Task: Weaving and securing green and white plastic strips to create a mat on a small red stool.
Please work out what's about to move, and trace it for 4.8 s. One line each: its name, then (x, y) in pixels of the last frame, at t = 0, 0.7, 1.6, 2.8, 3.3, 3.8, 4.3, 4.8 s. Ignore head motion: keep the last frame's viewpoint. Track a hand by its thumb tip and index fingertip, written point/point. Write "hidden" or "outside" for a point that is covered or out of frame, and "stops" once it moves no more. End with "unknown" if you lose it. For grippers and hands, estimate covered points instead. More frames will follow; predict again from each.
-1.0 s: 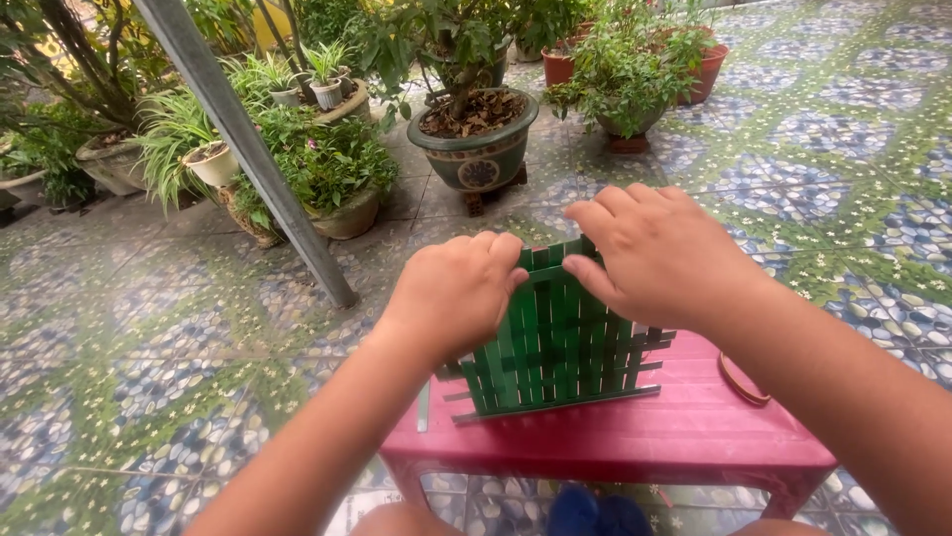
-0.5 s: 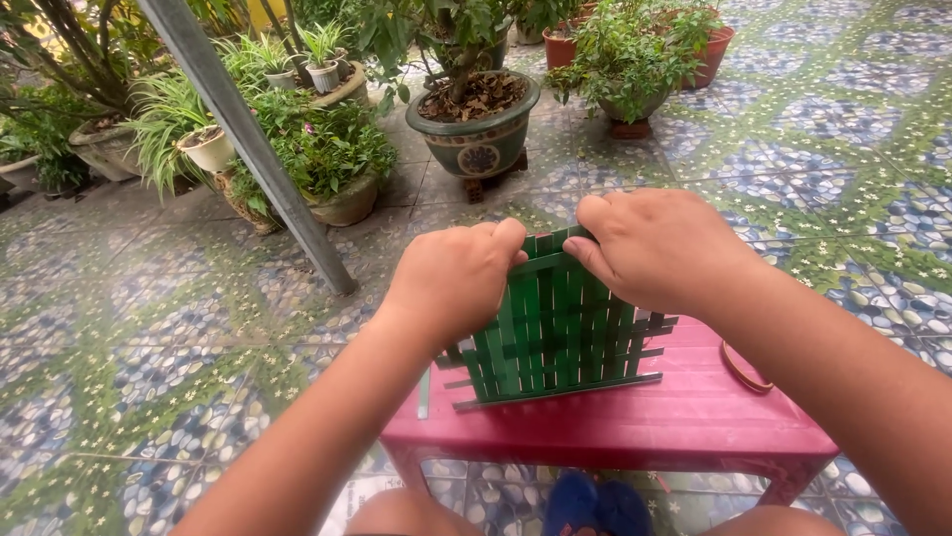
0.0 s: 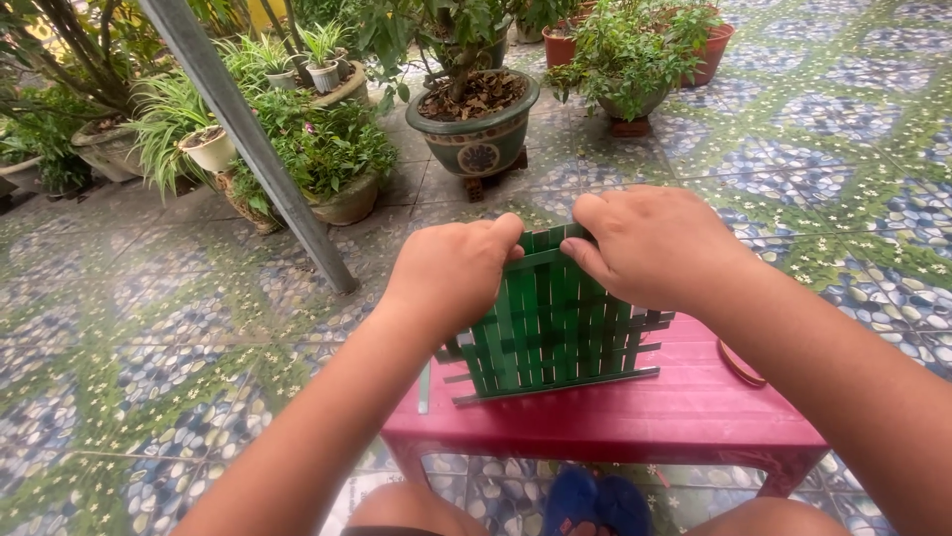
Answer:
green woven strip mat: (550, 314) (554, 309) (586, 299) (585, 288) (579, 291) (581, 288) (572, 332) (563, 350)
left hand: (504, 245)/(498, 254) (507, 262)/(489, 264) (512, 269)/(513, 252) (509, 241)/(506, 240) (523, 253)/(512, 230) (520, 252)/(514, 231) (500, 333)/(515, 345) (495, 428)/(519, 412)
right hand: (568, 241)/(609, 240) (664, 221)/(652, 189) (702, 332)/(679, 338) (697, 337)/(673, 335) (693, 336)/(668, 335) (689, 334)/(671, 335) (749, 338)/(730, 322) (751, 339)/(750, 317)

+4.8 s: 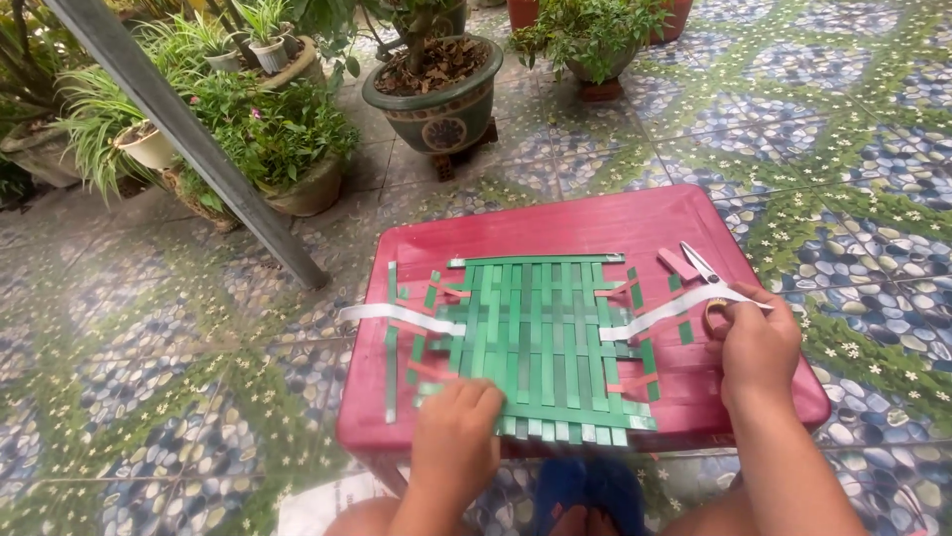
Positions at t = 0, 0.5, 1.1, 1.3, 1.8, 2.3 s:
loose green plastic strip: (391, 339) (391, 339) (377, 348) (332, 380) (291, 384) (559, 317)
left hand: (468, 434)/(492, 416) (492, 441)/(501, 398) (341, 425)/(329, 414) (278, 443)/(279, 432) (201, 406)/(201, 409) (402, 275)/(400, 266)
right hand: (737, 314)/(735, 290) (792, 306)/(794, 273) (785, 300)/(782, 273) (785, 297)/(783, 273) (707, 320)/(680, 317) (623, 376)/(597, 312)

